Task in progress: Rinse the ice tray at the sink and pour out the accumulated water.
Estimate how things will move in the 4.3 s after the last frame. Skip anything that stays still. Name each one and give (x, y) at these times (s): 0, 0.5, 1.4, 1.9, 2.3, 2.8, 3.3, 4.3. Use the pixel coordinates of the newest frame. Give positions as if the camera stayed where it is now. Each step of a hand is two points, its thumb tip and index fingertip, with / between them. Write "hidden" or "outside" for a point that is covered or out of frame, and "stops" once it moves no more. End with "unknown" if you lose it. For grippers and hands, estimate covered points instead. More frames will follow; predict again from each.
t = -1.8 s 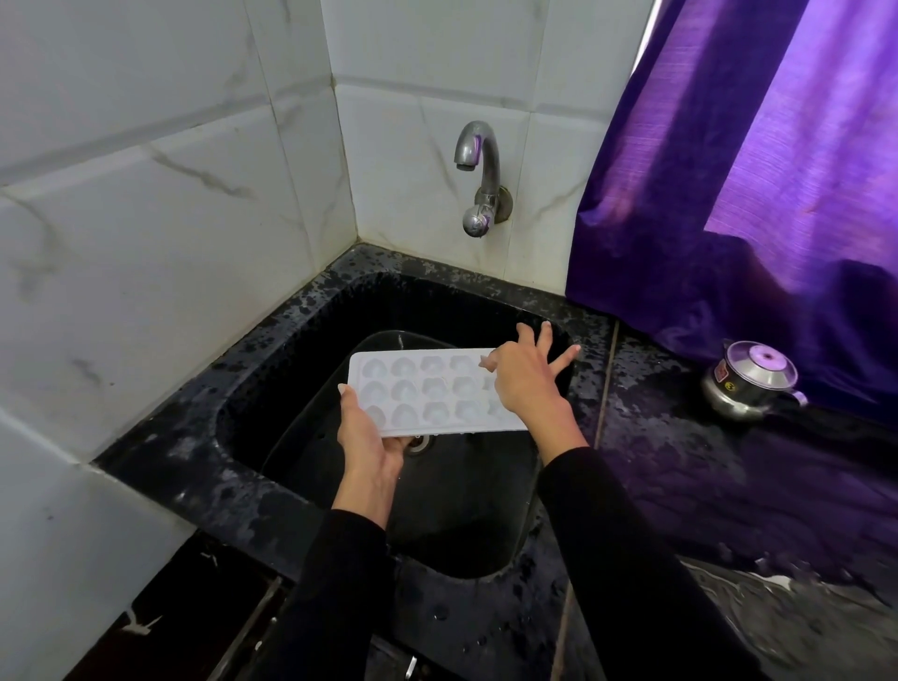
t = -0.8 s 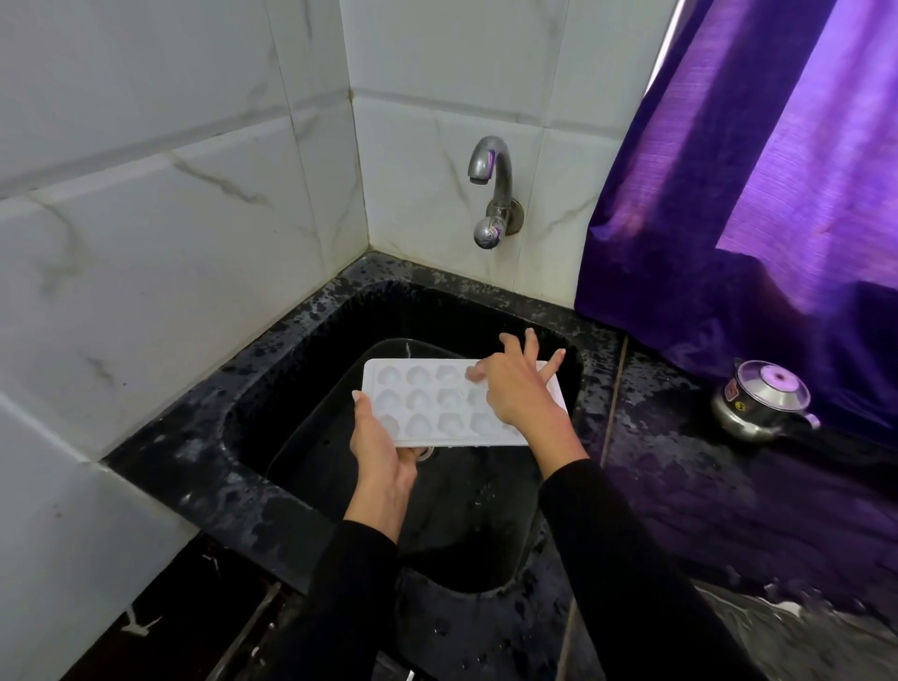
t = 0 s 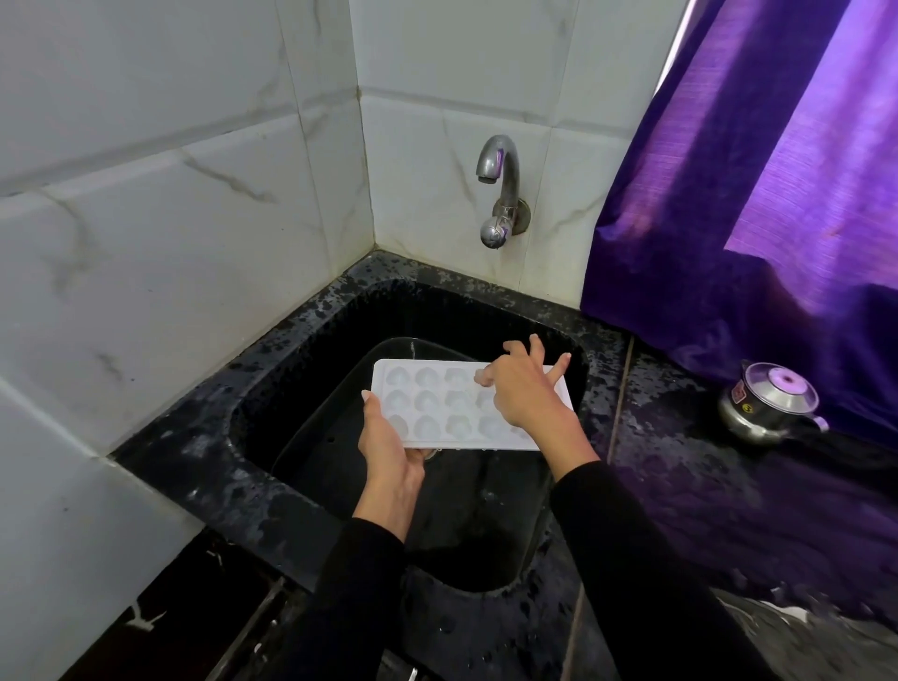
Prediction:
right hand: (524, 395)/(479, 384) (500, 395)/(453, 367) (502, 394)/(455, 367) (483, 382)/(444, 359) (480, 390)/(424, 366) (480, 392)/(428, 373) (454, 384)/(417, 358) (460, 388)/(414, 357)

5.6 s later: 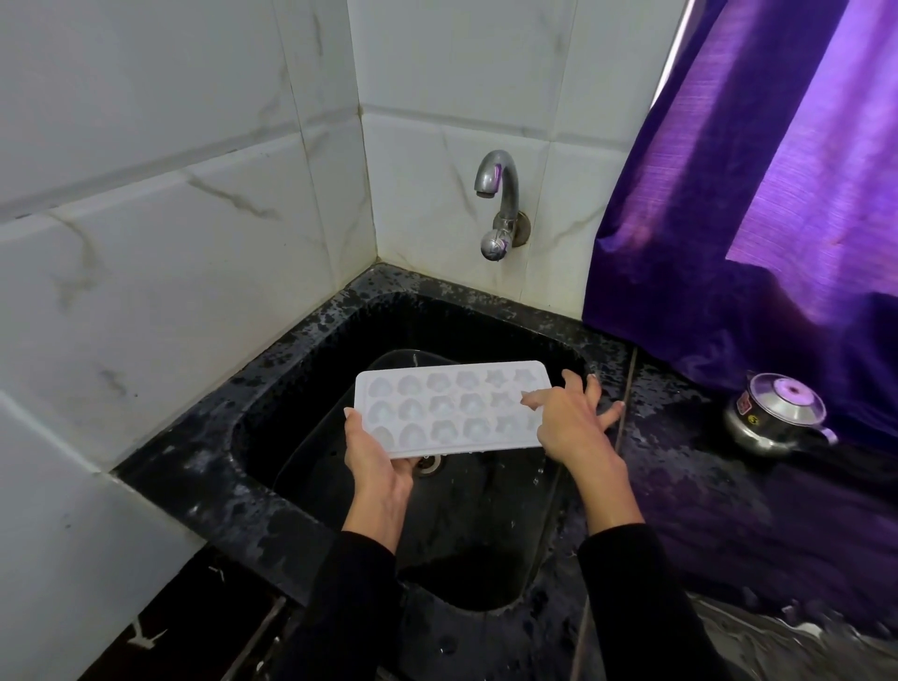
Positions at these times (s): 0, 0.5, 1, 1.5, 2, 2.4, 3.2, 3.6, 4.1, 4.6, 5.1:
left hand: (355, 405)/(390, 400) (357, 408)/(393, 404) (362, 407)/(397, 402) (360, 409)/(394, 402) (362, 407)/(397, 404) (362, 412)/(397, 408) (364, 401)/(397, 402) (372, 397)/(407, 397) stops
right hand: (570, 430)/(521, 391) (565, 434)/(515, 395) (547, 433)/(502, 400) (540, 434)/(498, 401) (526, 428)/(479, 398) (523, 438)/(468, 413) (517, 446)/(466, 419) (511, 435)/(468, 398) (497, 430)/(445, 405) (491, 426)/(449, 404) (487, 426)/(447, 399)

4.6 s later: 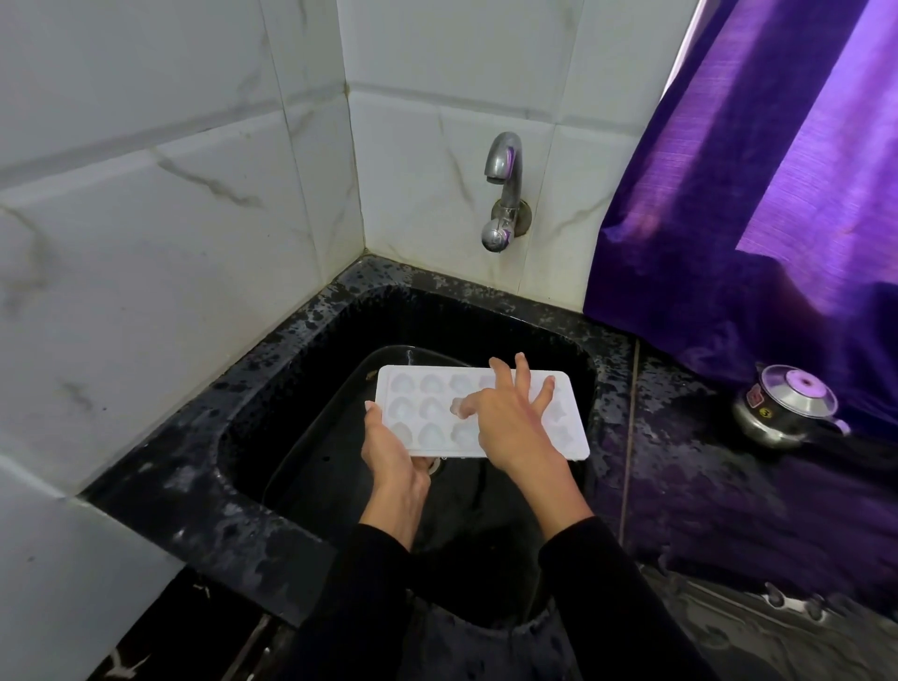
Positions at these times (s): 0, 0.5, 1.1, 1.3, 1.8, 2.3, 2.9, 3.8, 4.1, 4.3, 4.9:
white ice tray: (477, 411) (478, 411) (477, 407) (480, 409) (482, 410) (480, 411) (475, 413) (472, 413) (449, 404) (442, 399) (440, 400)
left hand: (376, 397)/(414, 398) (376, 397)/(413, 398) (376, 397)/(411, 397) (375, 398)/(412, 397) (378, 399)/(414, 397) (376, 399)/(413, 400) (370, 403)/(410, 406) (372, 404)/(410, 406) (347, 395)/(381, 391) (340, 393)/(375, 388) (339, 394)/(372, 389)
right hand: (506, 430)/(458, 407) (501, 430)/(456, 402) (476, 425)/(420, 399) (477, 423)/(427, 403) (472, 428)/(426, 399) (467, 426)/(426, 392) (432, 427)/(393, 406) (428, 436)/(387, 400) (538, 399)/(491, 361) (579, 413)/(529, 385) (552, 445)/(515, 416)

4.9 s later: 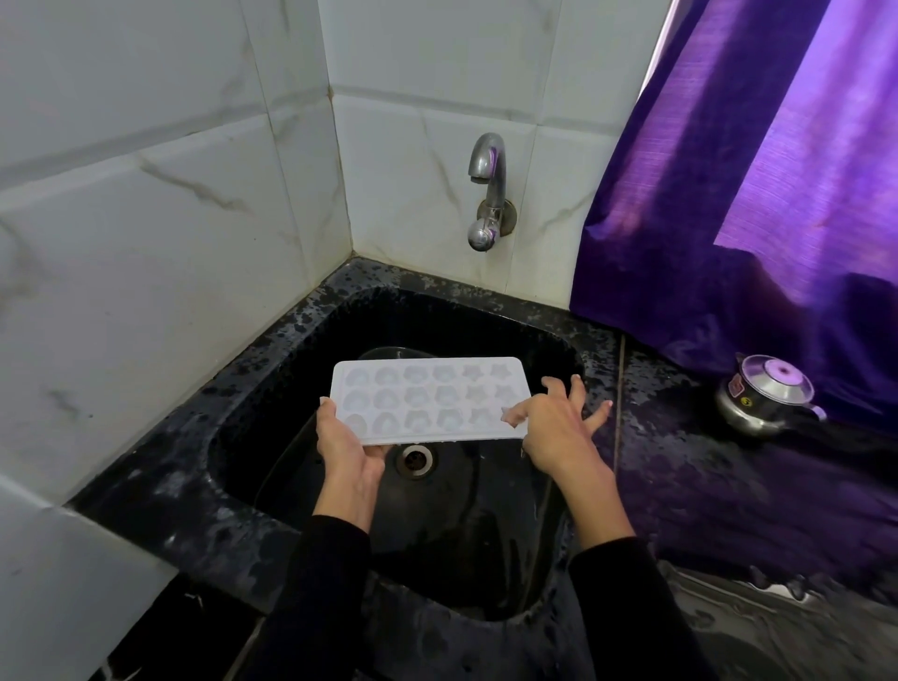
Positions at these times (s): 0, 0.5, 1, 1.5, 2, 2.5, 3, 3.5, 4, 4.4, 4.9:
white ice tray: (431, 399) (435, 396) (438, 398) (442, 402) (445, 400) (445, 403) (454, 399) (458, 401) (456, 402) (460, 402) (464, 405)
left hand: (330, 395)/(363, 390) (335, 396)/(367, 390) (338, 393)/(370, 389) (342, 395)/(373, 392) (344, 396)/(376, 394) (345, 395)/(377, 391) (350, 395)/(382, 391) (354, 394)/(387, 391) stops
right hand: (541, 439)/(505, 412) (539, 431)/(507, 405) (553, 427)/(508, 394) (530, 438)/(487, 419) (530, 440)/(487, 413) (534, 441)/(488, 420) (514, 434)/(464, 412) (520, 441)/(467, 416) (509, 441)/(467, 423) (500, 431)/(459, 409) (495, 446)/(441, 423)

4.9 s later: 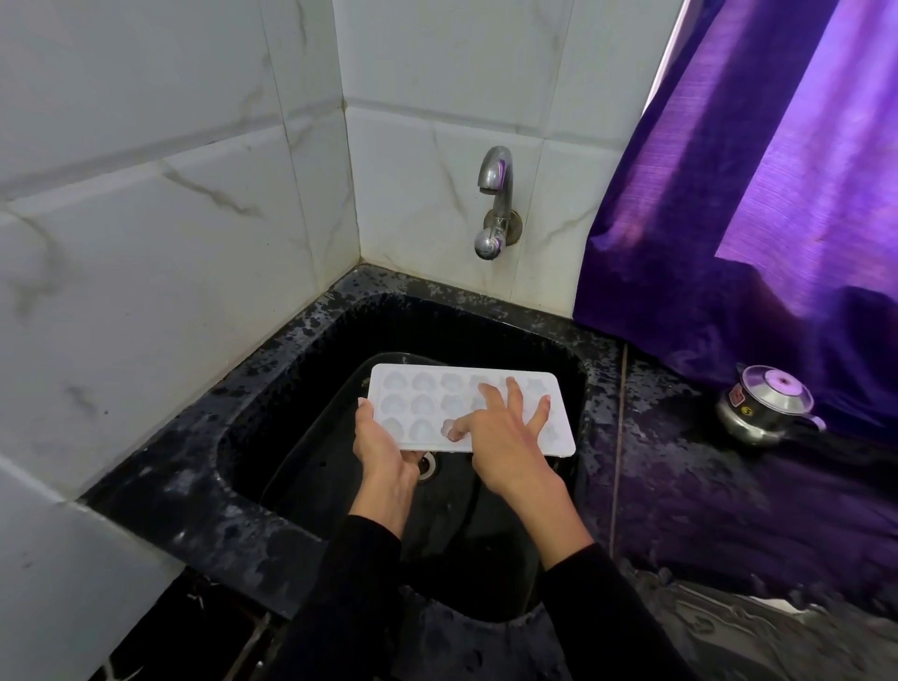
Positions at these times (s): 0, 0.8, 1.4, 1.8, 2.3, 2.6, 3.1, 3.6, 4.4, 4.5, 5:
white ice tray: (469, 409) (476, 407) (482, 406) (484, 408) (483, 412) (477, 412) (458, 402) (480, 406) (458, 413) (454, 411) (458, 389)
left hand: (367, 397)/(400, 394) (376, 395)/(411, 394) (379, 395)/(417, 396) (382, 396)/(420, 397) (384, 399)/(425, 404) (378, 402)/(419, 411) (360, 395)/(388, 394) (387, 427)/(405, 427) (423, 442)/(433, 459) (424, 440)/(438, 456) (420, 436)/(426, 459)
right hand: (499, 449)/(447, 426) (503, 445)/(457, 416) (473, 445)/(426, 418) (472, 441)/(429, 413) (422, 443)/(393, 429) (415, 448)/(389, 427) (534, 390)/(549, 397) (552, 375)/(550, 411) (481, 373)/(488, 365) (471, 378)/(477, 368) (467, 387)/(469, 368)

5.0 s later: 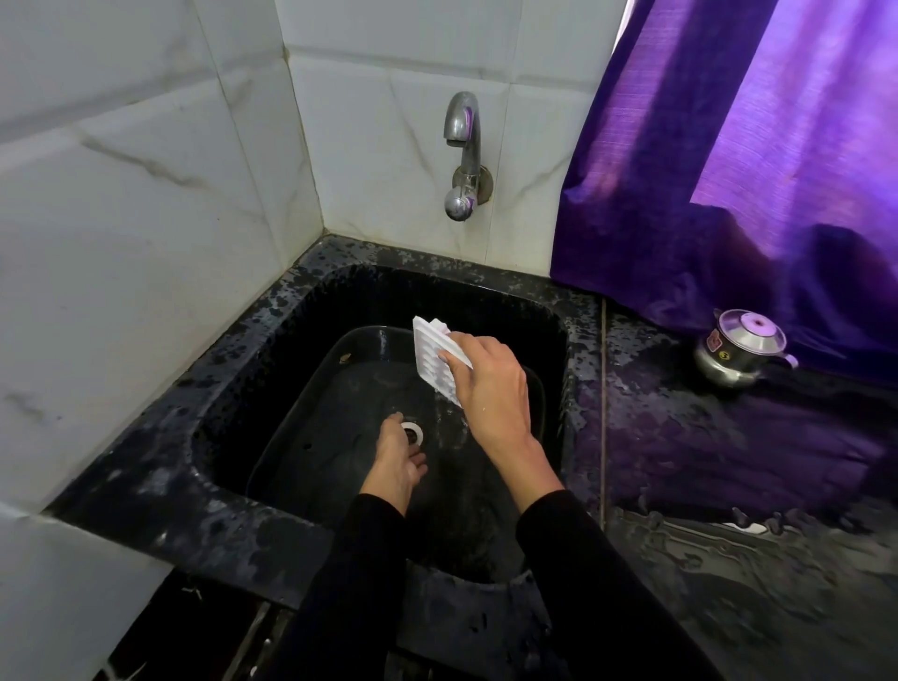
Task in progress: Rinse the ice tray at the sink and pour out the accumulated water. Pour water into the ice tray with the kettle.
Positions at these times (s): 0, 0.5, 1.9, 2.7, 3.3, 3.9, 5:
white ice tray: (441, 359) (453, 376) (687, 418) (730, 471) (739, 474) stops
small steel kettle: (739, 348) (739, 348) (739, 348) (739, 348) (741, 349) (760, 362) outside
left hand: (406, 410)/(413, 432) (413, 410)/(418, 434) (572, 398)/(536, 395) (628, 462)/(605, 441) (766, 383)/(723, 363) (777, 388)/(734, 362) outside/(890, 496)
right hand: (450, 356)/(450, 337) (460, 356)/(462, 348) (782, 424)/(782, 425) (826, 481)/(828, 481) (786, 352)/(797, 362) (802, 370)/(792, 383) outside

